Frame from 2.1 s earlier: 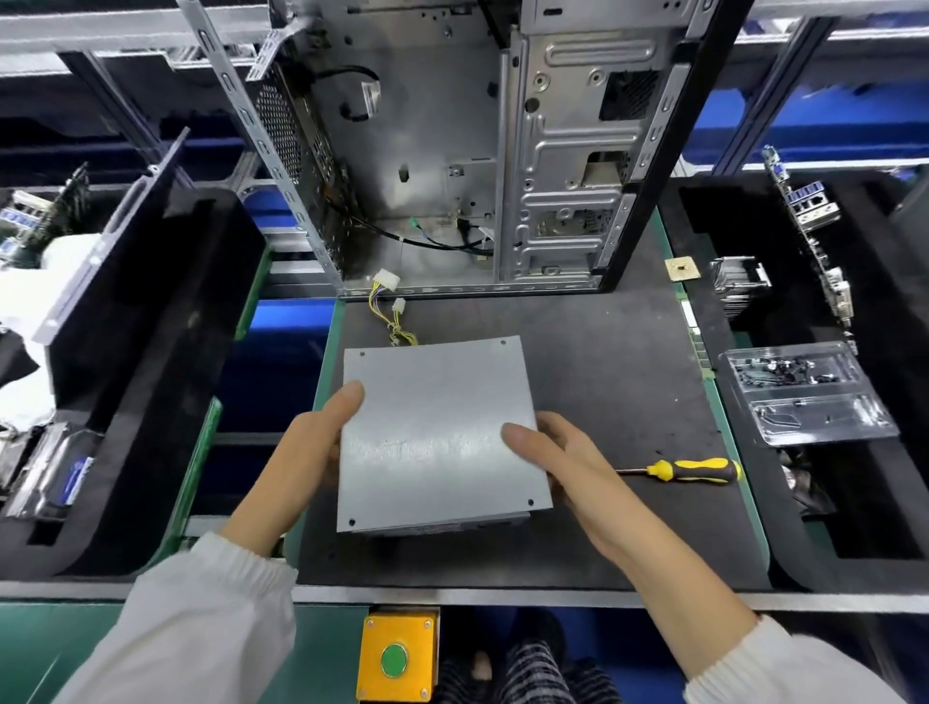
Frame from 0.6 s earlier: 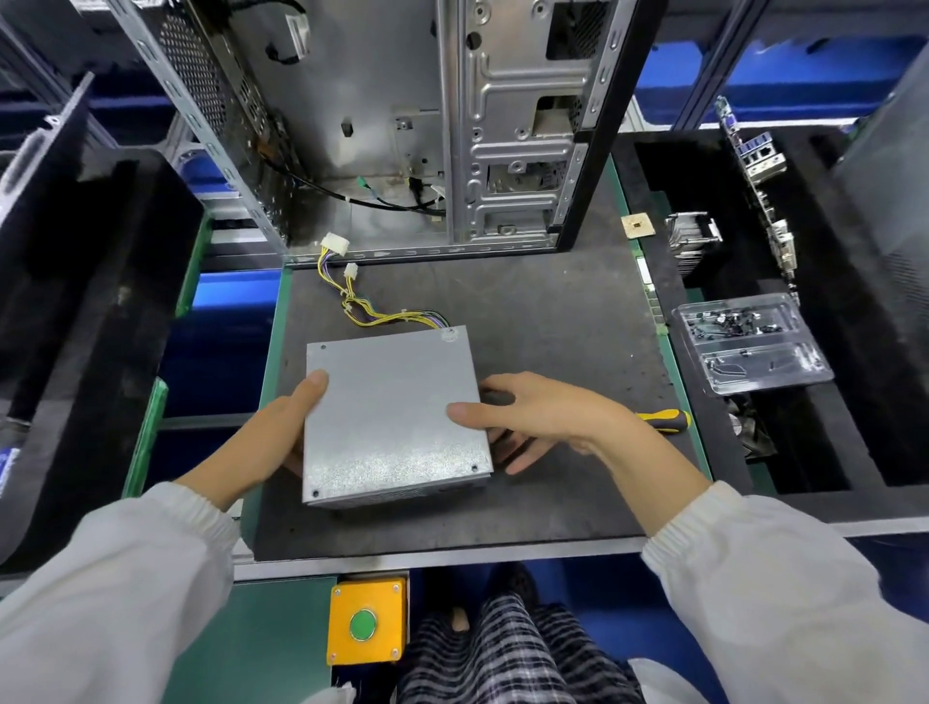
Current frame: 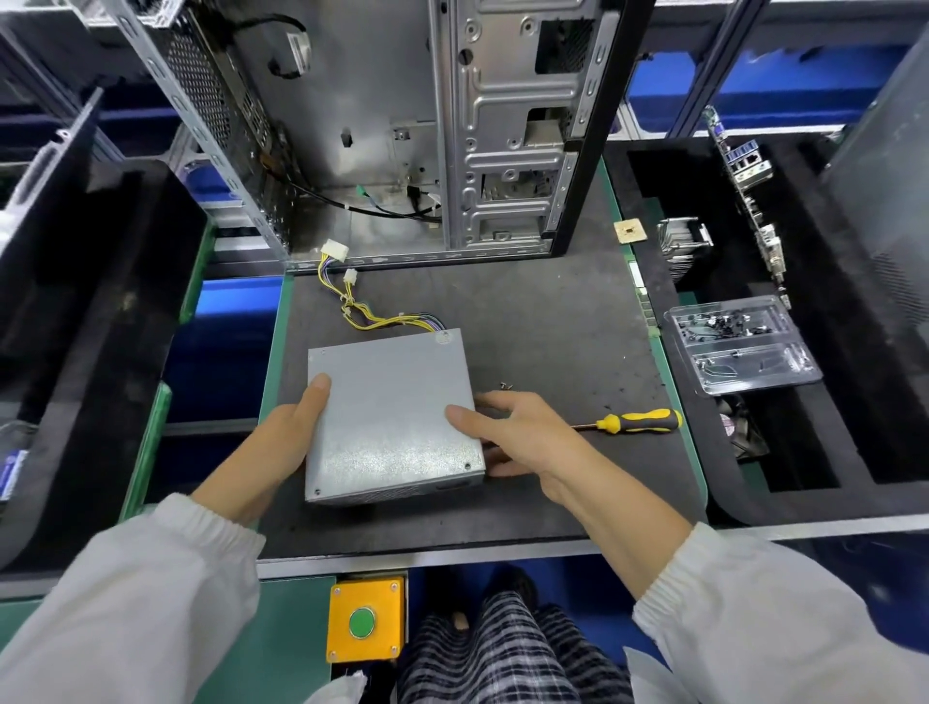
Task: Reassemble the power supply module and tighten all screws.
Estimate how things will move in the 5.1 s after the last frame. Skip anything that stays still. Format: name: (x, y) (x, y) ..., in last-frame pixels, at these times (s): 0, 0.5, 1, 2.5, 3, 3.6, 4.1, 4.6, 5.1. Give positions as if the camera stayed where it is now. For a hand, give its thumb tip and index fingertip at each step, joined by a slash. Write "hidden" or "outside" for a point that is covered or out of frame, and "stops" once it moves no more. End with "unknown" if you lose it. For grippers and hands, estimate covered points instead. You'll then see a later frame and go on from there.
gray metal power supply with yellow wires: (392, 415) (389, 415) (396, 414) (404, 419) (402, 421) (403, 420) (398, 425) (400, 426) (407, 427)
left hand: (327, 375)/(352, 419) (314, 377)/(344, 403) (329, 378)/(354, 415) (361, 363)/(336, 327) (465, 498)/(439, 369) (469, 505)/(457, 346) (462, 508)/(460, 345) (455, 510)/(479, 338) (466, 517)/(477, 338)
right hand: (447, 408)/(455, 403) (479, 406)/(469, 404) (453, 406)/(469, 437) (456, 358)/(442, 336) (461, 356)/(448, 338) (477, 349)/(462, 373) (493, 365)/(490, 372) (459, 404)/(459, 431) (472, 416)/(484, 449)

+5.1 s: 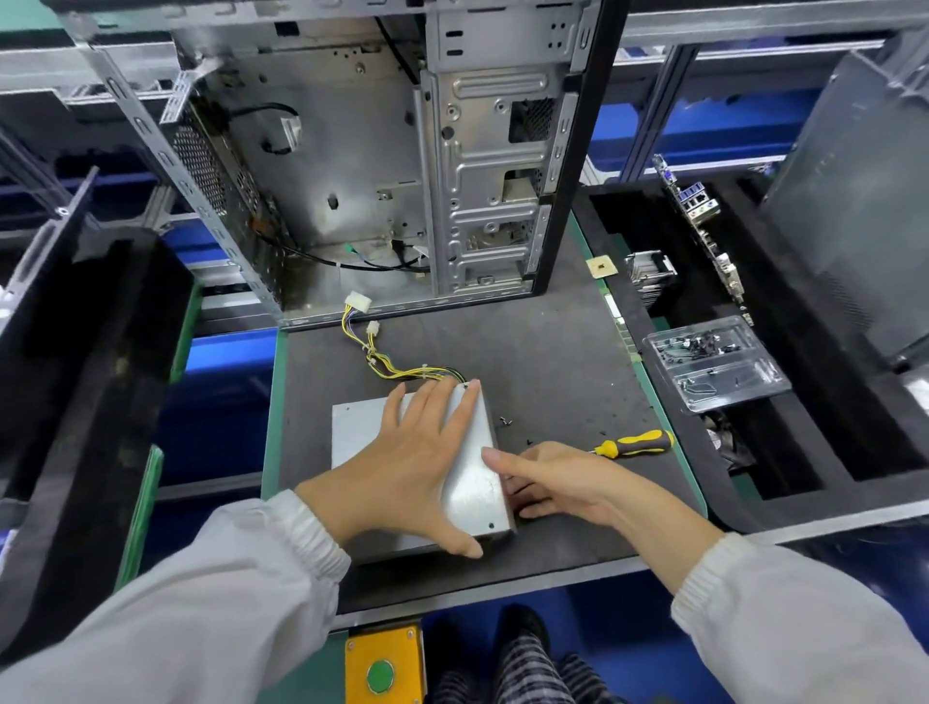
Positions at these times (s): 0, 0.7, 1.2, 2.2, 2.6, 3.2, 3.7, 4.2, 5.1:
gray metal power supply with yellow wires: (417, 469) (418, 469) (412, 471) (441, 465) stops
left hand: (482, 552)/(476, 377) (486, 559)/(476, 382) (339, 435)/(341, 405) (362, 442)/(355, 405) (360, 424)/(362, 414) stops
right hand: (479, 453)/(489, 484) (467, 458)/(494, 469) (452, 435)/(450, 381) (501, 412)/(509, 411) (473, 357)/(474, 362) (463, 375)/(475, 374) (488, 389)/(469, 374) (480, 382)/(467, 378) (486, 377)/(478, 364)

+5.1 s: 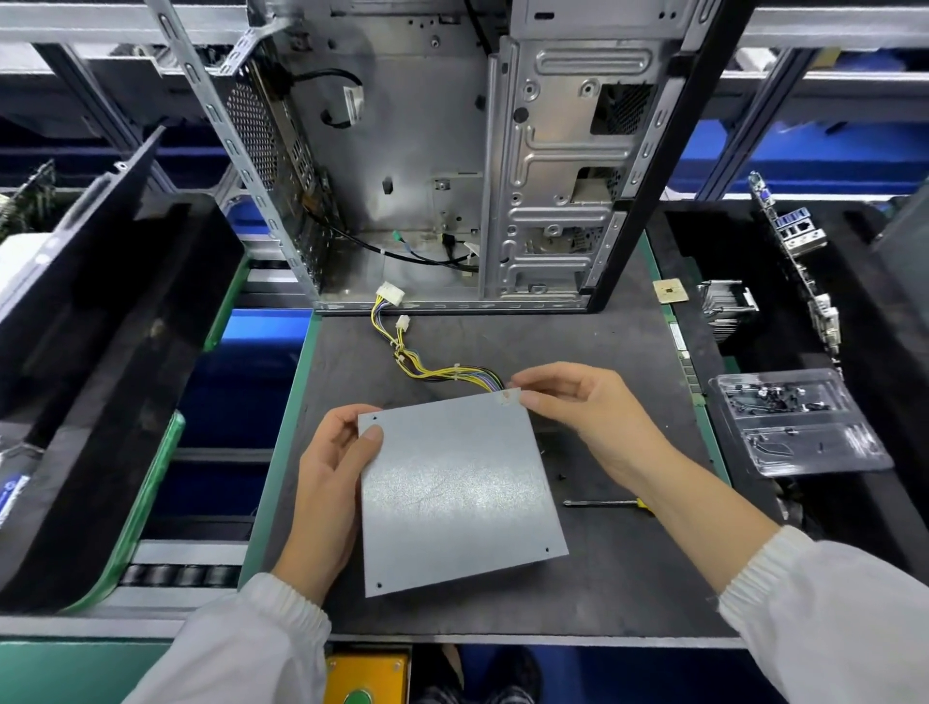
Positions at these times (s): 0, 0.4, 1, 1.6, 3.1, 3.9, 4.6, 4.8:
right hand: (523, 398)/(516, 382) (539, 461)/(544, 452) (385, 398)/(382, 401) (379, 404)/(378, 410) (384, 423)/(373, 415) (375, 409)/(377, 409) (398, 406)/(394, 418) (392, 426)/(369, 418)

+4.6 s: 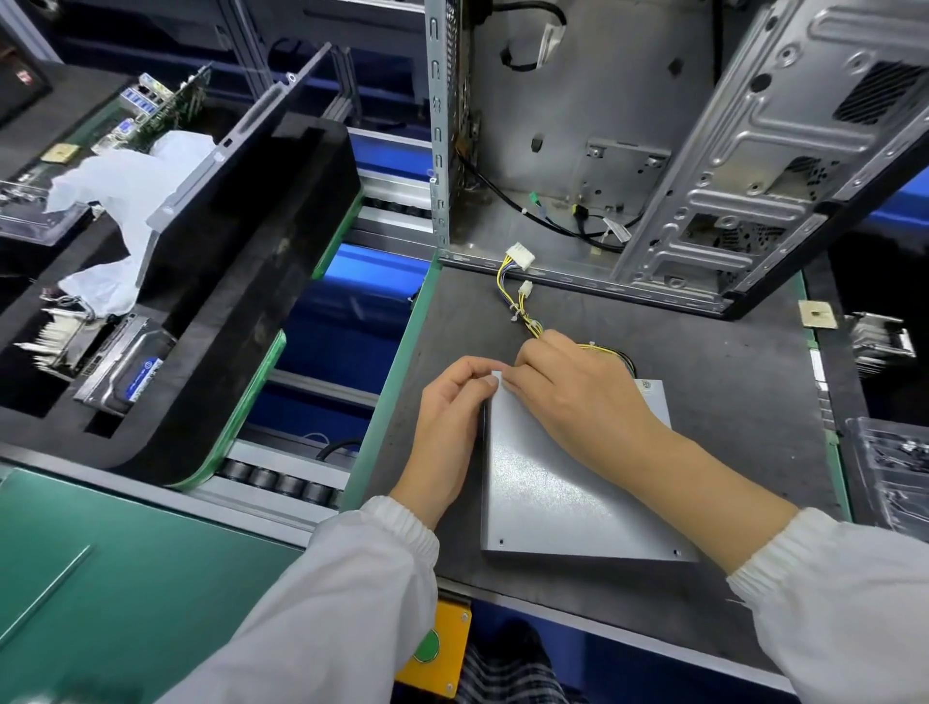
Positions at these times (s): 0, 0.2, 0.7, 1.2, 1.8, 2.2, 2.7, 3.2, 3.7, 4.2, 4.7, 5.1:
yellow and black screwdriver: hidden hidden hidden (827, 512) (624, 326) (620, 325) (614, 320) (609, 320) (566, 337) (620, 293) (600, 279) (584, 248)
left hand: (497, 381)/(514, 379) (506, 375)/(514, 377) (508, 382)/(517, 376) (505, 380)/(517, 378) (510, 384)/(519, 374) (509, 381)/(521, 370) (506, 383)/(517, 373) (506, 383)/(516, 373) (509, 385)/(520, 373) (513, 382)/(519, 373) (516, 380)/(522, 373) (517, 357)/(529, 357)
right hand: (532, 371)/(528, 383) (528, 390)/(504, 377) (607, 366)/(568, 344) (812, 552)/(825, 522) (608, 344)/(609, 330) (601, 335)/(605, 320) (622, 338)/(629, 321) (622, 333)/(624, 315) (577, 318)/(598, 312) (543, 314)/(555, 254) (535, 268)/(515, 263) (522, 239)/(503, 233)

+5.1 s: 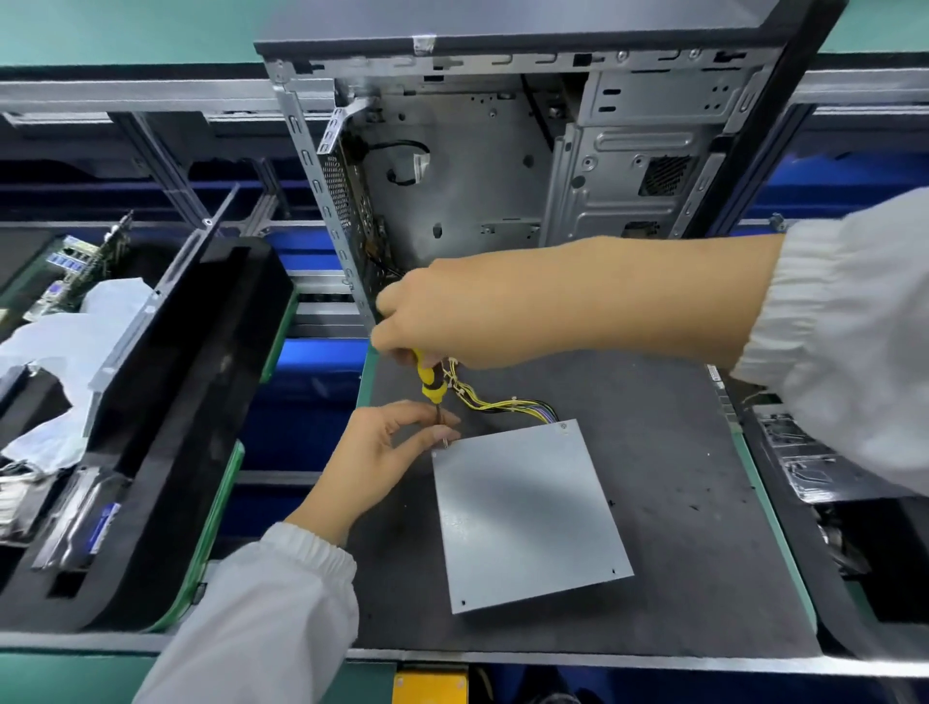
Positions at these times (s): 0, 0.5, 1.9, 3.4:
yellow and black screwdriver: (431, 376) (446, 387) (438, 377) (635, 347)
left hand: (446, 430)/(455, 427) (465, 424)/(457, 386) (437, 379)/(450, 365) (569, 432)/(570, 411)
right hand: (416, 343)/(401, 339) (392, 349)/(425, 326) (444, 357)/(419, 339) (620, 353)/(613, 341)

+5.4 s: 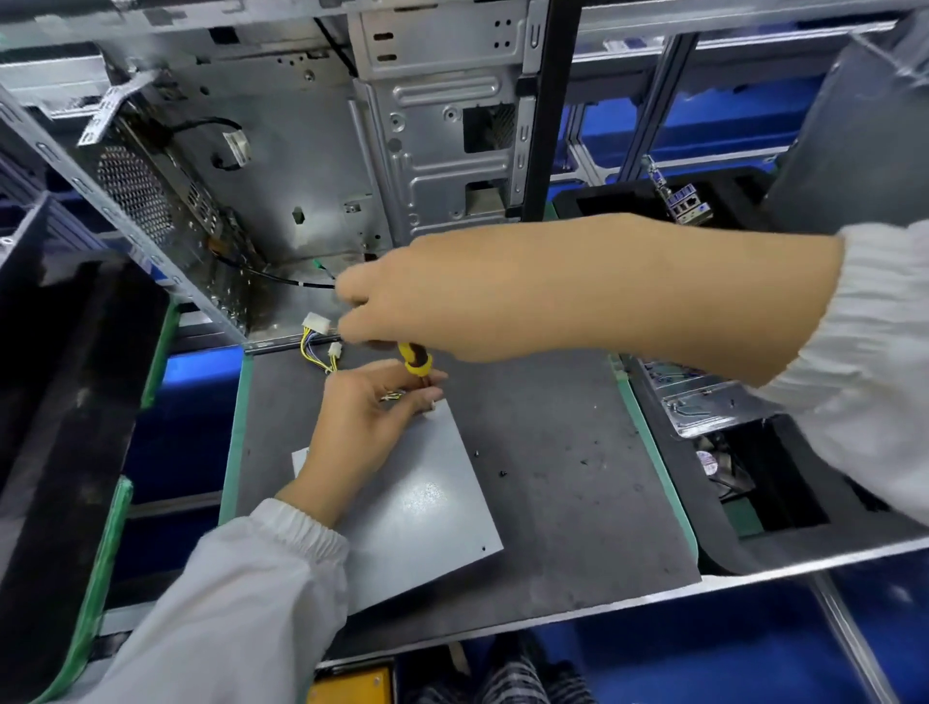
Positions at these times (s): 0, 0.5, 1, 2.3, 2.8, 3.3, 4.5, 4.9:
yellow and black screwdriver: hidden (414, 351) (427, 356) (434, 346) (430, 379) (527, 378) (520, 553) (518, 525)
left hand: (432, 388)/(445, 381) (442, 381)/(446, 360) (447, 372)/(440, 349) (434, 354)/(445, 350) (447, 353)/(451, 340) (423, 385)/(426, 361) (483, 561)/(478, 508) (470, 547)/(462, 532)

